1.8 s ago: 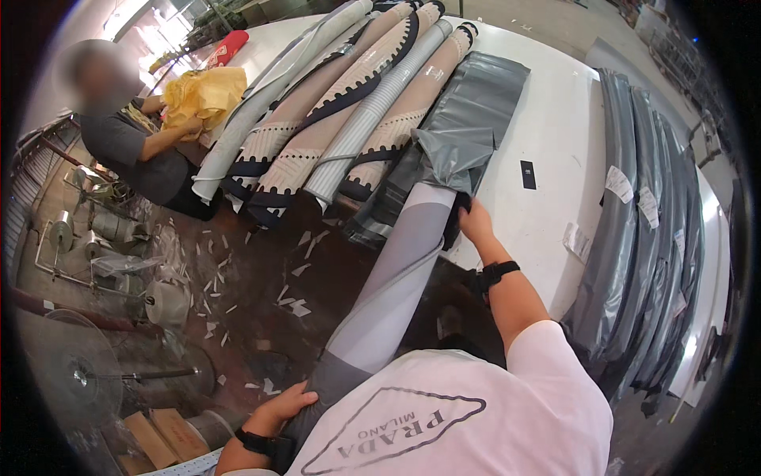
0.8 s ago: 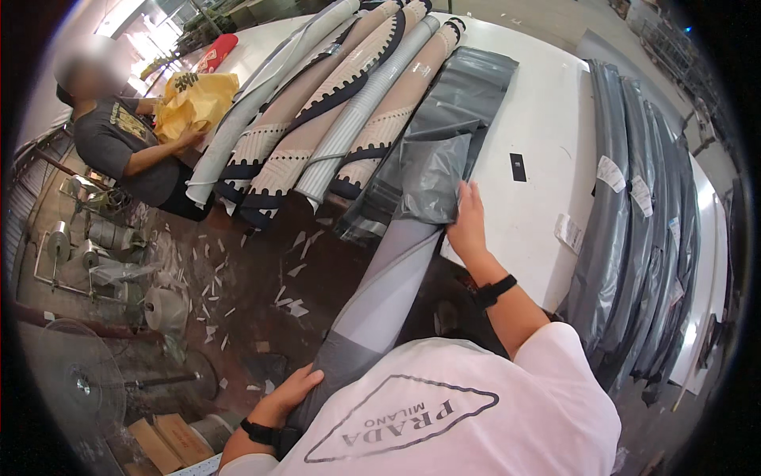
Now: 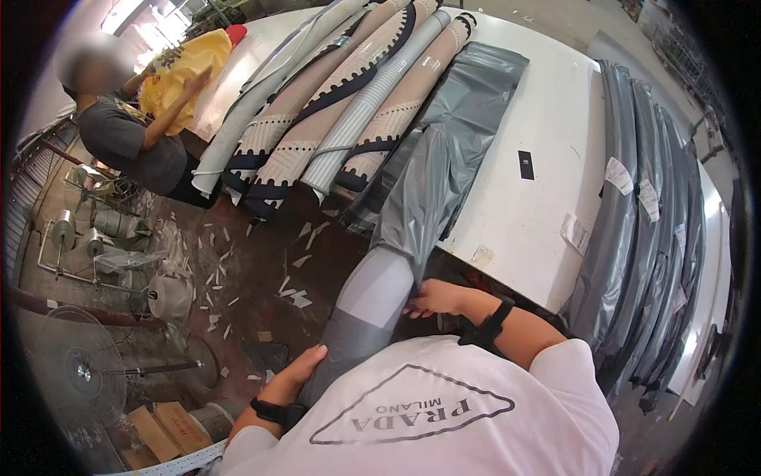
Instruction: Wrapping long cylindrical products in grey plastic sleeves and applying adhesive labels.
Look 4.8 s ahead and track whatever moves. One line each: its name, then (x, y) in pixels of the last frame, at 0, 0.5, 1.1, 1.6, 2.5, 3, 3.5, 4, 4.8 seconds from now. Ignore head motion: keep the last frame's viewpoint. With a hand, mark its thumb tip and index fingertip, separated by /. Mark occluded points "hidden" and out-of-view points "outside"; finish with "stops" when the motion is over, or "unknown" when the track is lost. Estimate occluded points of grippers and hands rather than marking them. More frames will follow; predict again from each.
grey and lavender rolled rug: (378, 286) (384, 270) (405, 272) (426, 264) (398, 255) (387, 267) (388, 268) (384, 267) (391, 263)
grey plastic sleeve: (434, 178) (431, 175) (456, 163) (480, 173) (449, 146) (446, 139) (445, 143) (440, 143) (425, 150)
left hand: (326, 345)/(344, 347) (348, 281)/(368, 293) (378, 259)/(402, 274) (383, 264)/(380, 258) (344, 322)/(347, 315) (340, 359)/(342, 329) (335, 350)/(338, 324) (328, 360)/(339, 329) (326, 356)/(343, 343)
right hand: (417, 295)/(414, 298) (410, 299)/(407, 296) (405, 292)/(394, 273) (438, 316)/(429, 321) (419, 282)/(414, 276) (445, 252)/(446, 249) (445, 249)/(448, 241) (442, 245)/(444, 237) (457, 250)/(457, 245)

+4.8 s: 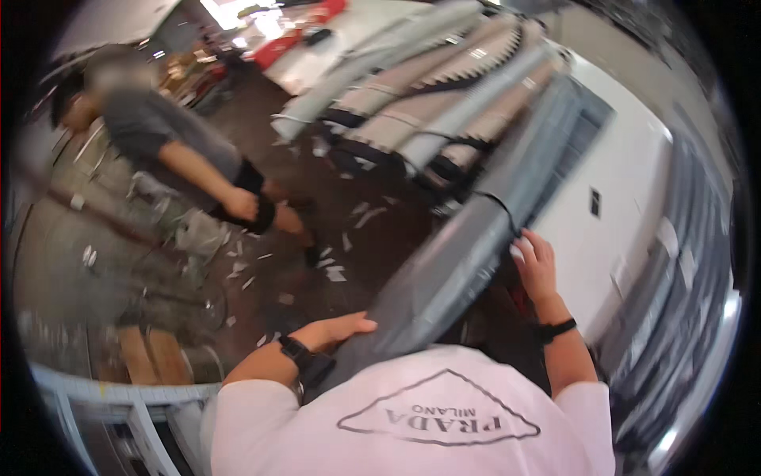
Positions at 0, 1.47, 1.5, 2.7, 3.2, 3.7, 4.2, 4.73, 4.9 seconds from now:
grey and lavender rolled rug: (464, 250) (478, 224) (477, 224) (452, 240) stops
white shipping label: hidden hidden hidden (454, 269) (455, 274) (457, 272) (448, 233) (453, 224) (452, 225)
left hand: (374, 326)/(387, 321) (454, 287)/(454, 265) (458, 288)/(460, 269) (426, 264)/(422, 263) (422, 261)/(419, 270) (418, 256)/(415, 262) (444, 273)/(449, 272) stops
right hand: (519, 256)/(521, 252) (557, 268)/(559, 250) (553, 266)/(554, 248) (467, 259)/(465, 257) (478, 277)/(471, 271) (478, 287)/(465, 276) (465, 270)/(455, 250) (467, 263)/(456, 242) (466, 263)/(456, 241)

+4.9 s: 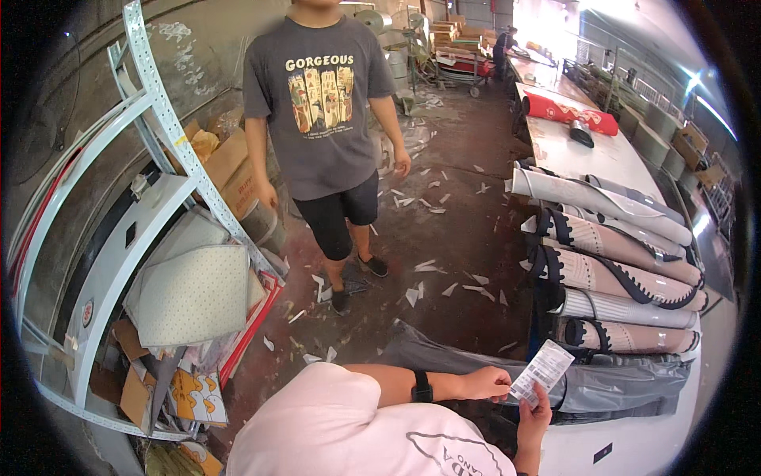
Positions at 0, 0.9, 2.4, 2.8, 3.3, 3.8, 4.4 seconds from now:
grey and lavender rolled rug: (505, 372) (505, 372) (505, 372) (505, 372) (505, 372) (505, 372) (489, 377)
white shipping label: (541, 372) (522, 370) (507, 397) (533, 405) (592, 424) (579, 440) (556, 375)
left hand: (508, 391)/(508, 391) (499, 390)/(499, 392) (489, 397)/(497, 399) (478, 369)/(480, 371) (518, 358)/(519, 365) (567, 381)/(561, 378) (542, 360)/(538, 350)
right hand: (523, 403)/(535, 385) (505, 401)/(514, 392) (522, 406)/(519, 405) (556, 419)/(550, 417) (582, 454)/(582, 448) (569, 470)/(570, 465) (533, 405)/(542, 398)

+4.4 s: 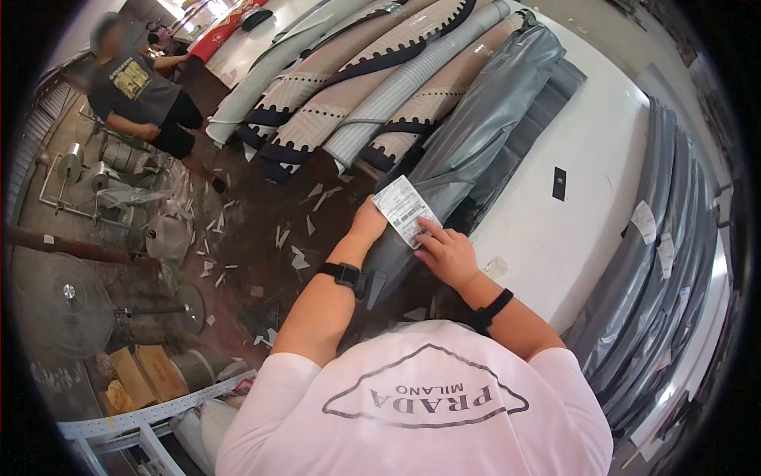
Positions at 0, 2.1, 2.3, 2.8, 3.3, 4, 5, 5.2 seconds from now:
grey and lavender rolled rug: (398, 244) (398, 253) (407, 240) (430, 262) (552, 298) outside hidden hidden
grey plastic sleeve: (482, 119) (484, 126) (503, 95) (535, 111) (664, 297) hidden hidden hidden
white shipping label: (407, 211) (448, 214) (461, 209) (458, 268) (434, 335) outside hidden hidden
left hand: (392, 205)/(381, 201) (302, 357)/(293, 352) (307, 348)/(294, 346) (316, 347)/(310, 343) (314, 311)/(316, 298) (525, 452)/(527, 440) (385, 312)/(382, 301) (369, 236)/(366, 227)
right hand: (423, 253)/(422, 241) (443, 217)/(435, 200) (438, 205)/(427, 202) (467, 244)/(453, 245) (507, 340)/(493, 330) outside (527, 390)/(527, 383) (492, 356)/(494, 346)

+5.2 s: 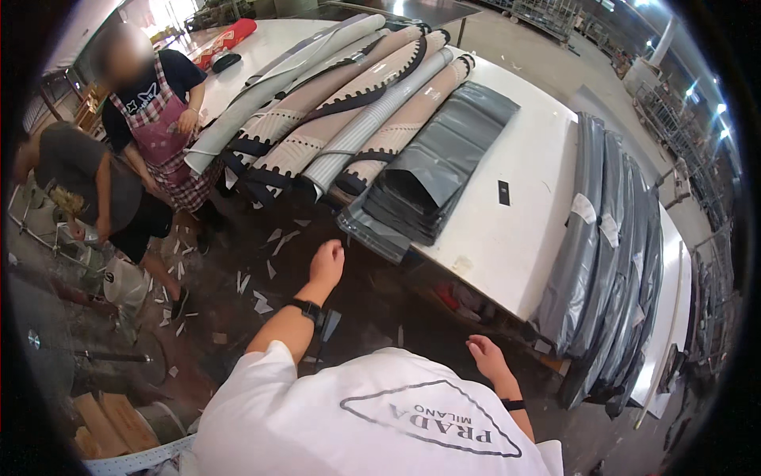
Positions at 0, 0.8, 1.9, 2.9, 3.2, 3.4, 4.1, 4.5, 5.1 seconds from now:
beige rolled rug with navy trim: (407, 123) (407, 123) (399, 117) (354, 156) (272, 140) (178, 178) (254, 215) (274, 199) (286, 171)
white shipping label: hidden hidden hidden hidden hidden hidden hidden (513, 221) (550, 252)
left hand: (343, 253)/(339, 246) (346, 228)/(340, 211) (338, 164)/(341, 175) (292, 257)/(269, 213) (283, 216)/(255, 182) (142, 207)/(150, 187) (151, 218)/(126, 224) (144, 192)/(155, 177) (135, 152)/(141, 139)
right hand: (473, 347)/(473, 339) (460, 216)/(461, 206) (408, 217)/(414, 200) (331, 220)/(328, 196) (336, 211)/(327, 178) (383, 194)/(380, 185) (429, 217)/(424, 205) (508, 244)/(503, 243) (542, 270)/(541, 261)

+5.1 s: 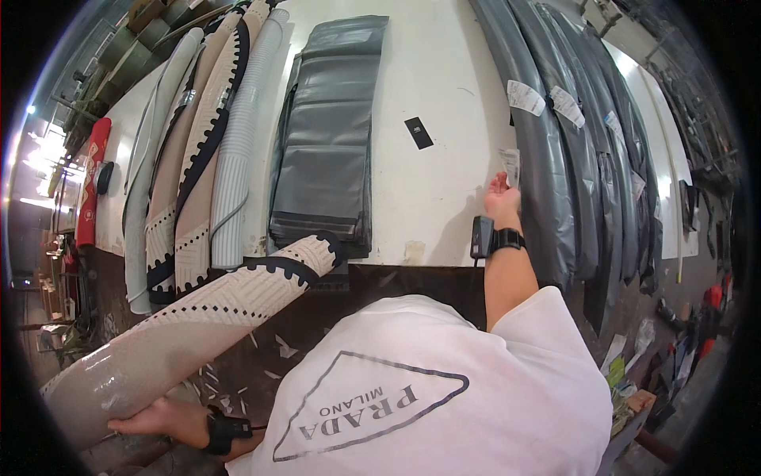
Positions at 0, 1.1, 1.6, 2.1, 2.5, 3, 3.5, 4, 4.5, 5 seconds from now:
beige rolled rug with navy trim: (184, 333) (188, 361) (189, 362) (180, 398) (150, 297) (292, 338) (296, 330) (296, 311) (294, 324) (302, 314)
white shipping label: (509, 167) (489, 169) (496, 164) (490, 169) stops
grey plastic sleeve: (331, 125) (331, 125) (331, 125) (331, 125) (330, 121) (335, 105) (322, 110) (331, 111) (321, 133) (325, 118)
left hand: (107, 423)/(97, 393) (131, 434)/(114, 412) (166, 436)/(137, 410) (178, 453)/(149, 435) (211, 388)/(174, 361) (280, 423)/(254, 387) (285, 415)/(257, 378) (295, 397)/(267, 362) (299, 386)/(266, 352) (307, 382)/(272, 346)
right hand: (509, 185)/(504, 176) (486, 168)/(501, 161) (489, 172)/(506, 168) (488, 171)/(493, 160) (327, 218)/(322, 205) (333, 183)/(333, 182) (318, 190)/(315, 188) (347, 208)/(348, 202) (336, 268)/(341, 270) (298, 210)/(294, 206)

